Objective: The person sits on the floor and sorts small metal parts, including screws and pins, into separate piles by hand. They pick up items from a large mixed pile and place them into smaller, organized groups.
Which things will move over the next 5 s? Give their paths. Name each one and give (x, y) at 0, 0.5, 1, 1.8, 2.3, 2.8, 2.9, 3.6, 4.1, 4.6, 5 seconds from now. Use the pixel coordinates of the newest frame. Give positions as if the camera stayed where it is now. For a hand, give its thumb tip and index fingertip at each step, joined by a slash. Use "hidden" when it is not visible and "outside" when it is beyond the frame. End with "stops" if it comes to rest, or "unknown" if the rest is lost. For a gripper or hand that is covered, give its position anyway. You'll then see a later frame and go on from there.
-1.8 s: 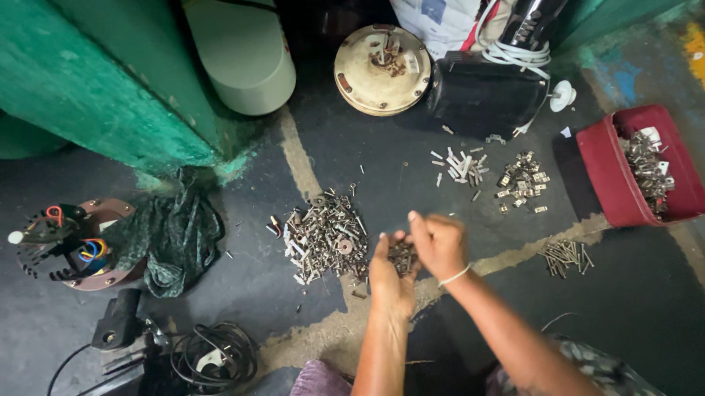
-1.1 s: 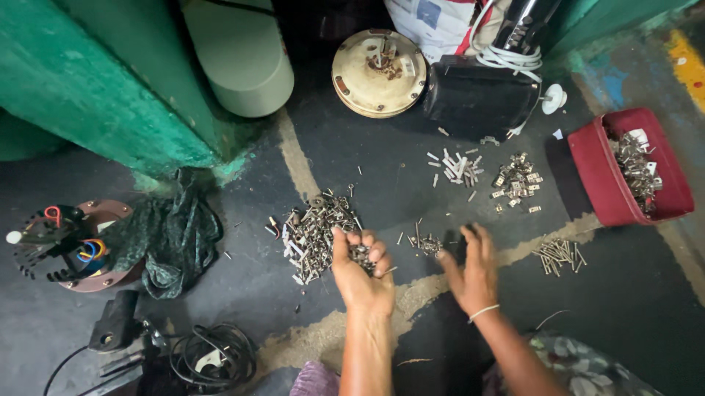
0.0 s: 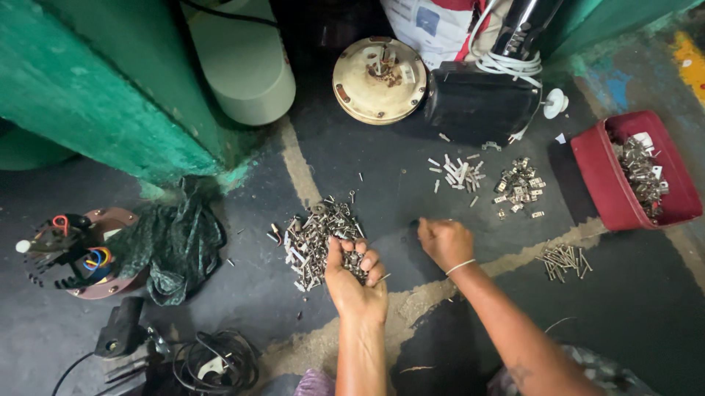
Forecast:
handful of small metal screws: (354, 262) (402, 262) (433, 275) (663, 188) hidden hidden hidden hidden hidden hidden hidden
small bunch of screws and washers: hidden hidden hidden (449, 247) (449, 247) hidden hidden hidden hidden (418, 287) (403, 284)
left hand: (332, 239)/(345, 247) (369, 243)/(389, 247) (456, 254)/(461, 248) (399, 236)/(409, 238) (378, 234)/(390, 233) (317, 239)/(337, 237) (312, 240)/(331, 238) (329, 238)/(343, 241) (396, 242)/(409, 245) (406, 262)/(427, 266) (392, 250)/(404, 267)
right hand: (422, 222)/(429, 235) (431, 240)/(415, 232) (440, 253)/(406, 236) (685, 166)/(675, 169) (567, 245)/(563, 228) (406, 271)/(422, 225) (394, 257)/(405, 214) (435, 268)/(412, 245) (473, 274)/(466, 270) (461, 270)/(453, 260) (469, 257)/(471, 256)

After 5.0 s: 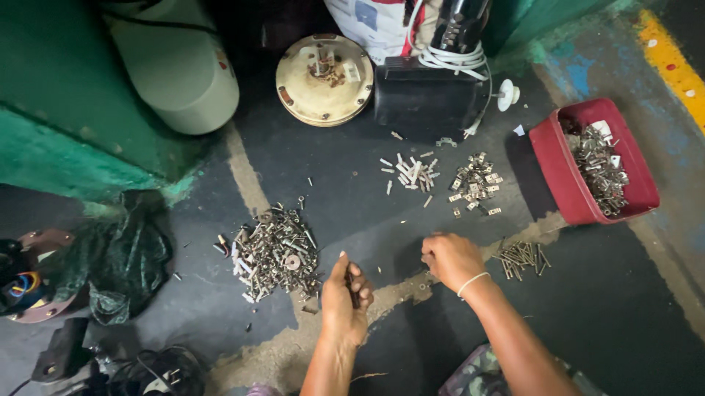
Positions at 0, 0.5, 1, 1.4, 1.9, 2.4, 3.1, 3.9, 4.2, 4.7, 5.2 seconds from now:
large pile of mixed metal parts: (273, 253) (273, 253) (273, 253) (273, 253) (273, 253) (273, 253) (273, 253) (273, 253) (267, 252) (279, 258) (335, 275)
small bunch of screws and washers: (354, 289) (352, 284) (345, 310) (344, 336) (354, 313) (358, 306) hidden hidden hidden hidden hidden
left hand: (341, 255)/(352, 273) (339, 253)/(352, 269) (330, 279)/(342, 291) (336, 316)/(352, 311) (347, 293)/(363, 288) (351, 289)/(364, 284) (435, 328)/(433, 314) (343, 281)/(332, 269) (329, 259)/(295, 238) (348, 263)/(307, 234) (438, 312)/(417, 268)
right hand: (426, 257)/(429, 256) (424, 288)/(436, 269) (433, 280)/(440, 276) (458, 260)/(456, 263) (433, 267)/(436, 266) (411, 281)/(415, 278) (402, 276)/(399, 289) (610, 155)/(620, 139) (474, 261)/(477, 241) (450, 251)/(448, 235) (433, 273)/(431, 253)

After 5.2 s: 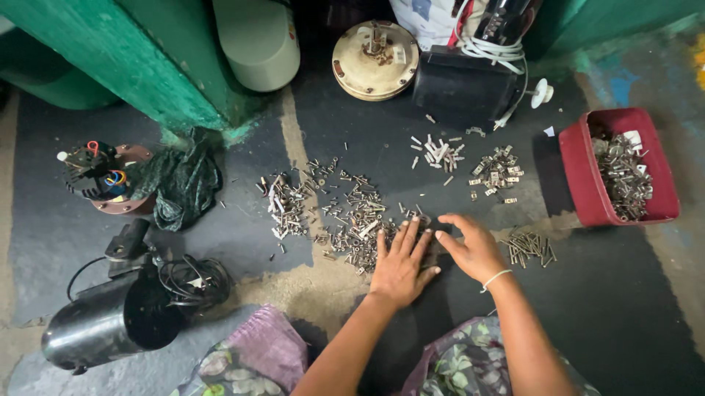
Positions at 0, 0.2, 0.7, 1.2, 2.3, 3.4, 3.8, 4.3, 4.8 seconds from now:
bunch of long screws: hidden hidden hidden (287, 223) (269, 190) stops
left hand: (437, 270)/(426, 229) (365, 231)/(365, 220) (325, 237)/(329, 228) (281, 212)/(286, 198) (257, 175)/(268, 171) (255, 174)/(267, 172) (256, 173)/(267, 171) stops
right hand: (439, 233)/(441, 218) (438, 232)/(441, 216) (393, 247)/(393, 221) (379, 229)/(383, 228) (355, 186)/(354, 184) (395, 175)/(396, 177) (365, 209)/(370, 208) (358, 201)/(361, 206) (405, 201)/(404, 197)

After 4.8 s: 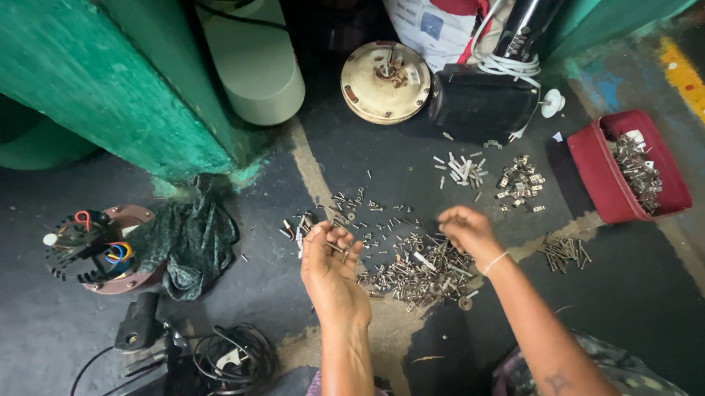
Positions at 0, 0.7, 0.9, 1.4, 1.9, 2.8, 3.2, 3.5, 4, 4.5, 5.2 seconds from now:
bunch of long screws: (335, 247) (336, 247) (335, 249) (362, 252) (345, 252) (324, 256) (320, 256) (322, 257) (333, 255) (301, 274) (304, 264)
left hand: (318, 232)/(325, 226) (318, 232)/(326, 226) (317, 233)/(325, 228) (336, 235)/(358, 228) (323, 234)/(336, 232) (298, 241)/(306, 225) (296, 241)/(303, 227) (296, 242)/(303, 228) (309, 238)/(318, 226) (274, 247)/(296, 266) (263, 257)/(285, 241)
right hand: (442, 227)/(440, 223) (438, 231)/(438, 228) (433, 232)/(437, 233) (397, 239)/(392, 221) (443, 235)/(442, 230) (414, 246)/(415, 240) (435, 235)/(435, 229) (413, 232)/(417, 227) (389, 246)/(385, 237) (393, 277)/(392, 270) (340, 269)/(335, 255)

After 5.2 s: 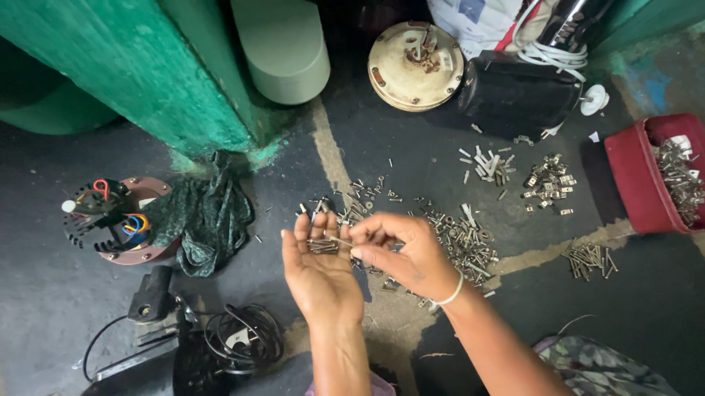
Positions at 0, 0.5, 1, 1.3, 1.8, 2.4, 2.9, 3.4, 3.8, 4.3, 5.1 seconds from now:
large pile of mixed metal parts: (452, 240) (452, 240) (425, 247) (427, 248) (435, 243) stops
bunch of long screws: (323, 245) (266, 282) (257, 285) (264, 283) (272, 274) (273, 273) (276, 271) (276, 268) (284, 266) (283, 266) (289, 264)
left hand: (283, 235)/(305, 220) (223, 260)/(248, 267) (214, 266)/(242, 271) (220, 263)/(249, 268) (232, 257)/(260, 261) (234, 256)/(262, 261) (238, 254)/(267, 258) (239, 254)/(268, 258) (248, 250)/(274, 255) (247, 250)/(273, 256) (255, 247)/(281, 252)
right hand: (360, 252)/(355, 238) (348, 216)/(350, 214) (297, 250)/(300, 244) (343, 241)/(345, 236) (416, 212)/(416, 203) (354, 206)/(358, 200) (350, 223)/(353, 222) (400, 235)/(401, 233) (413, 239)/(413, 235) (443, 227)/(443, 226) (423, 242)/(421, 241)

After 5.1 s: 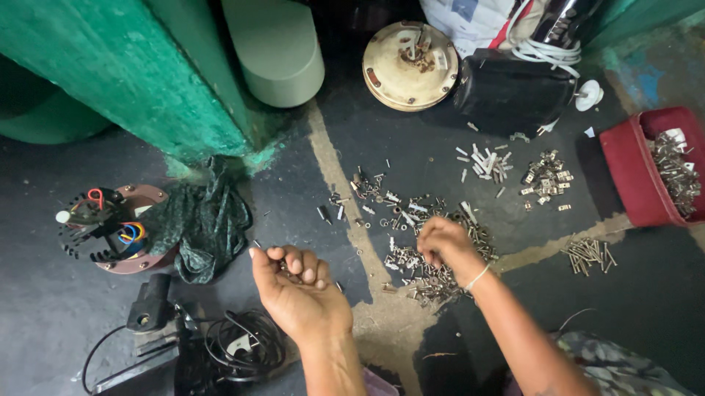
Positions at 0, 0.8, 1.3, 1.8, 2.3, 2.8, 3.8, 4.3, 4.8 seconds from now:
large pile of mixed metal parts: (427, 251) (427, 251) (427, 251) (427, 251) (440, 245) (431, 235) (412, 231) (412, 231) (418, 229)
bunch of long screws: (286, 272) (289, 272) (334, 250) (341, 249) (321, 248) (298, 264) (264, 286) (266, 288) (281, 270)
left hand: (251, 255)/(277, 259) (251, 255)/(279, 261) (305, 237)/(321, 232) (314, 232)/(334, 239) (291, 235)/(308, 225) (266, 249)/(290, 250) (218, 273)/(247, 276) (219, 275)/(249, 276) (246, 256)/(271, 259)
right hand: (421, 244)/(420, 243) (402, 220)/(399, 214) (410, 225)/(411, 224) (443, 225)/(446, 208) (389, 251)/(414, 213) (374, 252)/(374, 228) (412, 244)/(410, 231) (335, 348)/(319, 300) (458, 265)/(462, 230)

